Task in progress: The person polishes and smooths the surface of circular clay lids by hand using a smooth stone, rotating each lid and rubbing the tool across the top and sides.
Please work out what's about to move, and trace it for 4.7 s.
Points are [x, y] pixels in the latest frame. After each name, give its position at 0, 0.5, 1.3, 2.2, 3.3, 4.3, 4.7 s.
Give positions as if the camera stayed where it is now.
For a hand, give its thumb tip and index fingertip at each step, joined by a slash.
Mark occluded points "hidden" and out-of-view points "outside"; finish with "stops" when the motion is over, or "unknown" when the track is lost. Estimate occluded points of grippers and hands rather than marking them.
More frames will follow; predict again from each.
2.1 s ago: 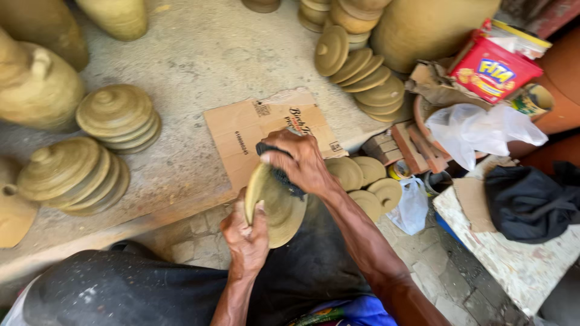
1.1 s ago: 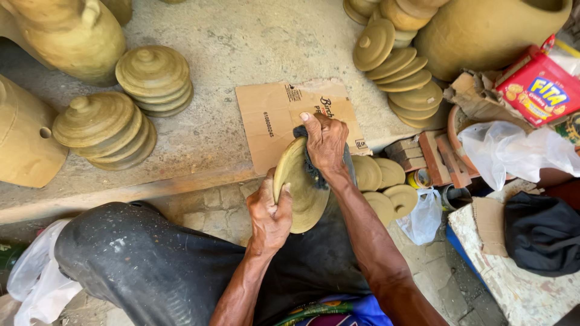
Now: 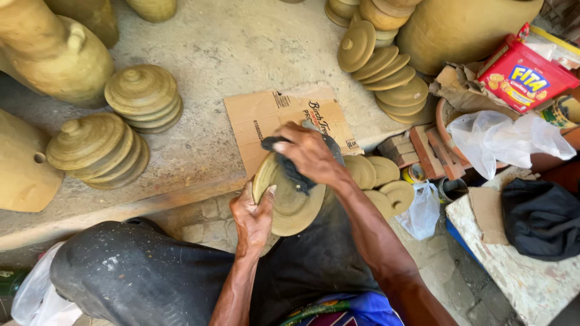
dark polishing cloth: [290, 165] [306, 172] [306, 172] [295, 166] [305, 176] [266, 178] [270, 168]
left hand: [273, 190]/[269, 176] [278, 192]/[271, 176] [277, 192]/[273, 178] [279, 201]/[278, 188] [279, 197]/[275, 184] [279, 199]/[276, 189] [280, 197]/[278, 189]
right hand: [278, 145]/[285, 144] [276, 138]/[285, 141] [285, 128]/[306, 140] [277, 156]/[289, 159] [286, 137]/[304, 147] [251, 196]/[278, 173] [252, 173]/[271, 169]

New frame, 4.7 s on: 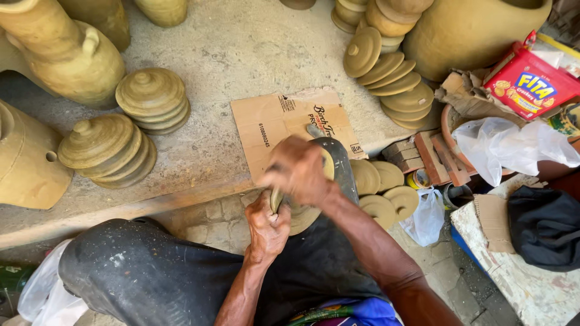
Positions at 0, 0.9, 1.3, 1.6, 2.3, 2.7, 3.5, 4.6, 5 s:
dark polishing cloth: [275, 170] [311, 177] [300, 182] [271, 178] [284, 170] [270, 183] [311, 173] [316, 179] [314, 178]
right hand: [256, 175]/[275, 172] [295, 131]/[308, 143] [278, 157]/[287, 158] [269, 165]/[284, 164] [273, 166]/[286, 167] [261, 186]/[280, 179] [297, 145]/[307, 154] [294, 145]/[317, 153] [306, 124]/[315, 143]

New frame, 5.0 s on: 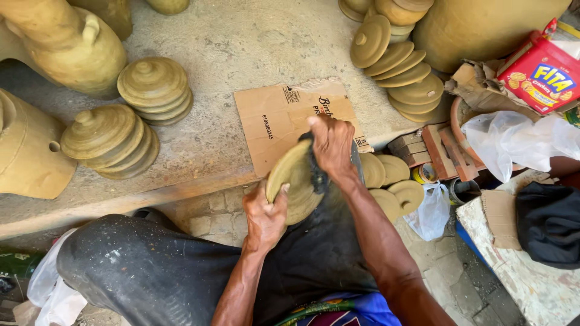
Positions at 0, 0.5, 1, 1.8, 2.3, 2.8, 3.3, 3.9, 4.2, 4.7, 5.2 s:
round clay lid with knob: [295, 183] [293, 181] [303, 171] [306, 178] [303, 182] [301, 179] [291, 175] [286, 177] [286, 176] [303, 175] [280, 170]
dark polishing cloth: [316, 166] [305, 161] [265, 163] [278, 157] [290, 151] [320, 169] [295, 165] [285, 194] [289, 186] [338, 138] [299, 168]
left hand: [284, 186]/[281, 176] [281, 185]/[277, 173] [281, 186]/[278, 178] [284, 185]/[282, 177] [291, 188]/[286, 178] [288, 185]/[284, 178] [266, 170]/[274, 182] [254, 170]/[258, 189] [248, 165]/[250, 183] [272, 178]/[275, 161] [254, 169]/[259, 165]
right hand: [308, 109]/[318, 129] [296, 129]/[300, 139] [262, 168]/[274, 159] [254, 173]/[292, 158] [282, 150]/[302, 148] [293, 126]/[305, 133] [293, 172]/[306, 140] [285, 235]/[280, 193] [294, 212]/[290, 177] [338, 160]/[322, 142] [296, 195]/[308, 159]

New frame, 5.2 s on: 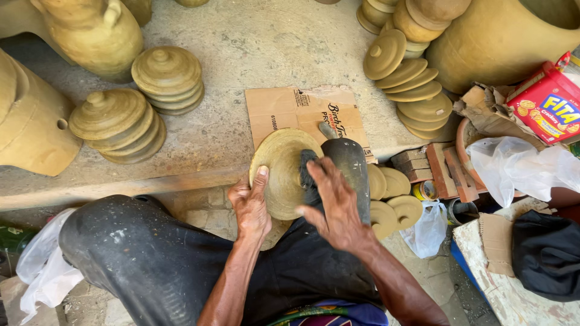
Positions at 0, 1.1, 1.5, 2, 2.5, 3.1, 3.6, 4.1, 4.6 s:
round clay lid with knob: [288, 174] [275, 176] [281, 183] [278, 187] [257, 176] [250, 169] [259, 172] [258, 160] [273, 163]
dark polishing cloth: [309, 174] [295, 172] [301, 172] [288, 182] [277, 170] [264, 163] [271, 161] [268, 164] [281, 166]
left hand: [263, 170]/[267, 166] [255, 173]/[258, 186] [262, 176]/[269, 176] [254, 175]/[262, 179] [250, 170]/[256, 189] [262, 175]/[259, 180] [274, 177]/[263, 171] [266, 167]/[258, 179] [273, 174]/[268, 183]
right hand: [302, 199]/[318, 165] [292, 198]/[299, 169] [296, 201]/[304, 170] [283, 221]/[281, 177] [265, 166]/[275, 162] [261, 152]/[261, 163] [273, 151]/[261, 163] [278, 148]/[271, 162] [285, 150]/[276, 163]

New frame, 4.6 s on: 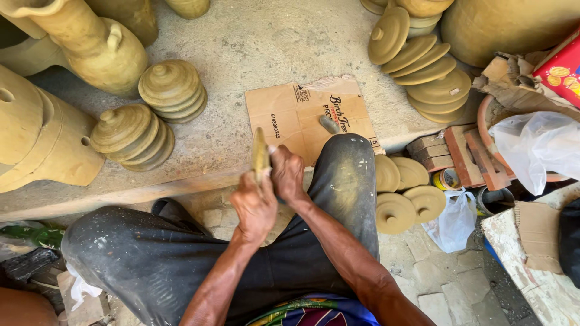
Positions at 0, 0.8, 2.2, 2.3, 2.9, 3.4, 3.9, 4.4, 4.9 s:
round clay lid with knob: [261, 159] [258, 163] [293, 183] [294, 183] [297, 185] [297, 180] [295, 183] stops
dark polishing cloth: [272, 161] hidden [299, 146] [315, 142] [310, 158] [316, 159] [303, 160] [297, 179] [324, 149]
left hand: [262, 170]/[259, 178] [275, 176]/[266, 180] [274, 183]/[280, 180] [276, 182]/[282, 180] [301, 195]/[296, 184] [301, 193]/[296, 181] [289, 186]/[290, 185] [287, 188]/[287, 192] [284, 191]/[288, 186]
right hand: [273, 145]/[269, 158] [279, 141]/[269, 163] [291, 147]/[301, 125] [310, 135]/[313, 119] [308, 144]/[301, 130] [317, 151]/[317, 146] [308, 177]/[311, 171] [303, 190]/[305, 185] [321, 152]/[321, 141]

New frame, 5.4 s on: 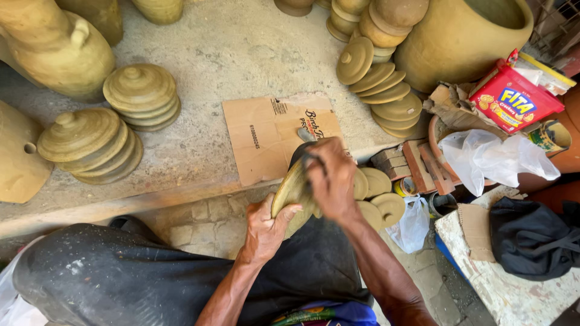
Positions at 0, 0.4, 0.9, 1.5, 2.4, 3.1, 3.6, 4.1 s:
round clay lid with knob: [295, 193] [298, 195] [295, 191] [298, 184] [301, 188] [299, 190] [294, 190] [303, 182]
dark polishing cloth: [312, 164] [326, 171] [317, 158] [281, 186] [321, 162] [313, 155] [297, 162] [332, 151]
left hand: [301, 206]/[290, 202] [298, 208]/[290, 205] [298, 202]/[291, 189] [279, 192]/[285, 189] [283, 190]/[288, 192] [280, 191]/[285, 197] [278, 187]/[283, 179] [288, 196]/[290, 197]
right hand: [312, 162]/[310, 153] [326, 146]/[321, 152] [308, 133]/[312, 142] [301, 201]/[299, 190] [317, 165]/[323, 165] [310, 149]/[314, 151] [305, 166]/[307, 164] [345, 137]/[339, 137]

